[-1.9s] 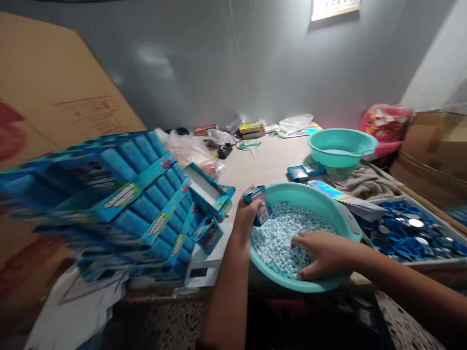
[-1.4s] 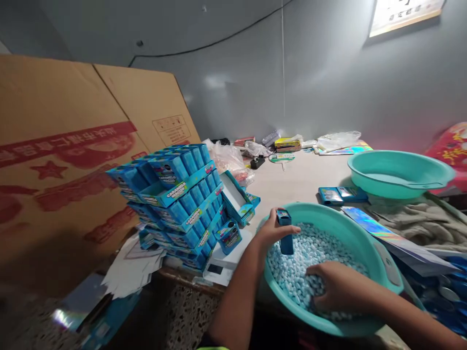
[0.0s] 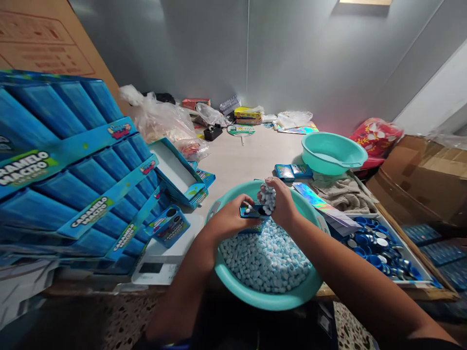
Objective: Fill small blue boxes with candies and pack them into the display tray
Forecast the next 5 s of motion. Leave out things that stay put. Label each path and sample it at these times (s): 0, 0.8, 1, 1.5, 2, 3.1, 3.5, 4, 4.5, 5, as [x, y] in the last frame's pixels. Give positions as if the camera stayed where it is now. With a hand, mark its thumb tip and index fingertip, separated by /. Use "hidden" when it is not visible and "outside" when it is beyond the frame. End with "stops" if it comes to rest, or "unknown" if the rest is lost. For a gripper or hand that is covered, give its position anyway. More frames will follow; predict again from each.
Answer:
handful of blue and white candies: [267, 197] [269, 202] [268, 202] [269, 203] [259, 206] hidden hidden hidden hidden hidden
left hand: [262, 222]/[255, 207] [251, 224]/[257, 204] [251, 220]/[250, 209] [254, 217]/[252, 204] [257, 218]/[252, 197] [255, 218]/[253, 197] [254, 218]/[253, 200] [254, 218]/[254, 205] stops
right hand: [266, 181]/[271, 185] [265, 184]/[266, 192] [264, 185]/[264, 192] [266, 182]/[268, 194] [254, 191]/[261, 205] [260, 187]/[261, 204] [259, 189]/[259, 204] [254, 208]/[255, 211] [258, 205]/[253, 205] [263, 194]/[264, 203]

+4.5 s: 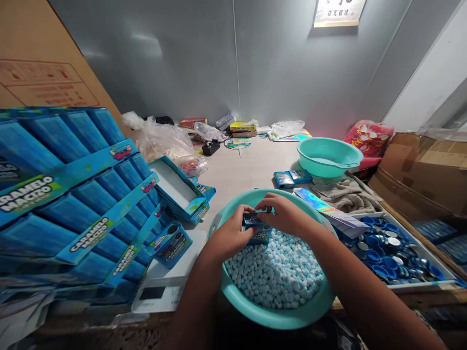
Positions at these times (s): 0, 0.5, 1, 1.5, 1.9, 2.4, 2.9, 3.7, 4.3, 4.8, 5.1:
small blue candy box: [258, 228] [259, 228] [259, 227] [258, 227] [259, 228] [259, 227] [259, 226] [256, 228] [249, 218] [250, 220] [260, 222]
handful of blue and white candies: hidden hidden hidden hidden hidden hidden hidden hidden hidden [270, 215] [281, 200]
left hand: [256, 227]/[255, 213] [256, 228]/[254, 214] [257, 228]/[255, 214] [258, 227]/[255, 214] [257, 227]/[254, 215] [256, 228]/[255, 211] [258, 228]/[255, 214] [257, 228]/[250, 207] [250, 218]/[248, 203] [254, 224]/[255, 209] [260, 231]/[266, 215]
right hand: [260, 214]/[255, 214] [264, 202]/[267, 212] [275, 213]/[263, 211] [269, 212]/[258, 212] [267, 206]/[257, 203] [261, 206]/[256, 207] [263, 200]/[256, 203] [273, 221]/[271, 218] [251, 280]/[262, 252] [258, 221]/[259, 221] [276, 185]/[280, 189]

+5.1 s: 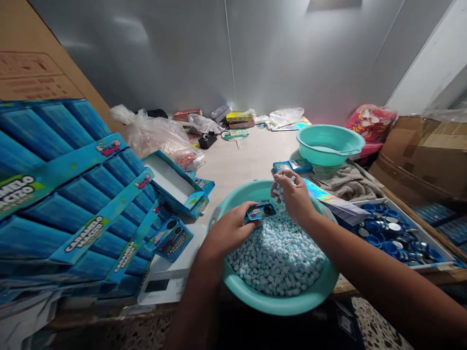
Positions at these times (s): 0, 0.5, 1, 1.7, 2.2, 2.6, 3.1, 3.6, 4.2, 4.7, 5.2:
small blue candy box: [260, 214] [258, 213] [254, 214] [251, 215] [254, 216] [254, 216] [252, 215] [256, 215] [257, 213] [249, 206] [232, 187]
handful of blue and white candies: [279, 191] [267, 198] [265, 205] hidden hidden hidden hidden hidden hidden hidden hidden
left hand: [259, 223]/[265, 206] [261, 223]/[264, 208] [259, 221]/[260, 207] [252, 217]/[251, 199] [254, 218]/[261, 203] [252, 219]/[261, 204] [252, 220]/[259, 207] [253, 220]/[265, 209] [255, 218]/[259, 202] [247, 206]/[244, 189] [225, 192]/[216, 184]
right hand: [275, 175]/[278, 179] [263, 183]/[266, 187] [267, 179]/[258, 191] [258, 200]/[253, 207] [264, 197]/[260, 200] [261, 204]/[261, 205] [263, 204]/[263, 212] [266, 202]/[263, 207] [270, 207]/[271, 212] unknown

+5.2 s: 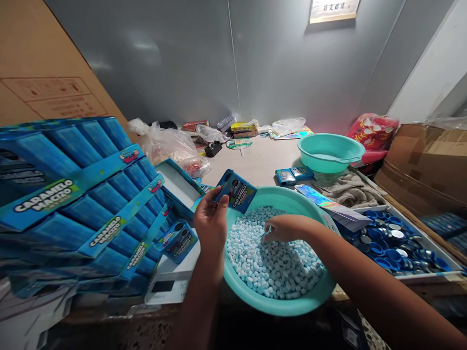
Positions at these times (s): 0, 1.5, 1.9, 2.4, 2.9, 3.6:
small blue candy box: [236, 192] [229, 206] stops
small blue candy box: [178, 241] [180, 244] [205, 215] [257, 222] [257, 223] [241, 212]
handful of blue and white candies: hidden hidden hidden [274, 194] [274, 206] [253, 199]
left hand: [229, 196]/[221, 188] [191, 249]/[170, 232] [217, 226]/[202, 217] [262, 230]/[258, 219] [263, 230]/[259, 216] [243, 223]/[233, 216]
right hand: [265, 241]/[267, 235] [263, 287]/[265, 262] [257, 232]/[267, 237] [273, 178]/[275, 185] [274, 180]/[274, 195] [264, 188]/[261, 200]

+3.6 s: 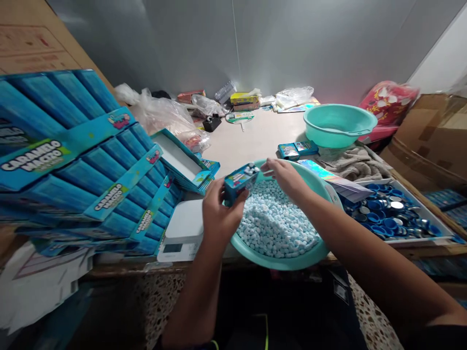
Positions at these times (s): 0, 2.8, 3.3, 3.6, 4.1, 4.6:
small blue candy box: [241, 182] [182, 211] [182, 211] [182, 211] [184, 210] [219, 193]
right hand: [265, 158]/[261, 172] [261, 217]/[261, 215] [260, 217]/[259, 213] [259, 215]/[256, 210] stops

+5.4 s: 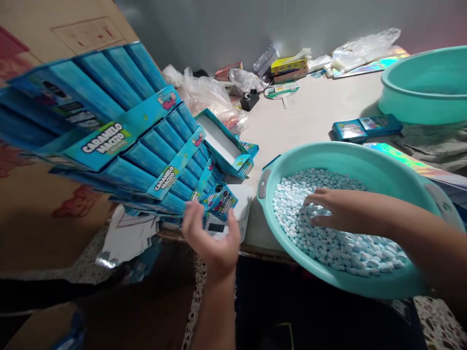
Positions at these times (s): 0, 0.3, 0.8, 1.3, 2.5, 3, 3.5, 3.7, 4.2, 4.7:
small blue candy box: [220, 201] [220, 201] [220, 201] [220, 201] [226, 188] [226, 195] [226, 195] [226, 195] [226, 195] [256, 176]
left hand: [235, 216]/[209, 207] [334, 278]/[337, 267] [343, 294]/[340, 276] [244, 232]/[228, 228] [235, 193]/[218, 183] [275, 252]/[277, 255] [344, 291]/[326, 278] [350, 300]/[331, 277] [235, 209]/[209, 199] [261, 196]/[276, 179]
right hand: [312, 219]/[305, 208] [317, 224]/[306, 214] [314, 226]/[321, 229] [319, 223]/[323, 227] [315, 224]/[313, 217] [316, 225]/[315, 217] [317, 226]/[322, 224] [317, 227]/[323, 225] [318, 225]/[318, 222] [320, 223]/[316, 217]

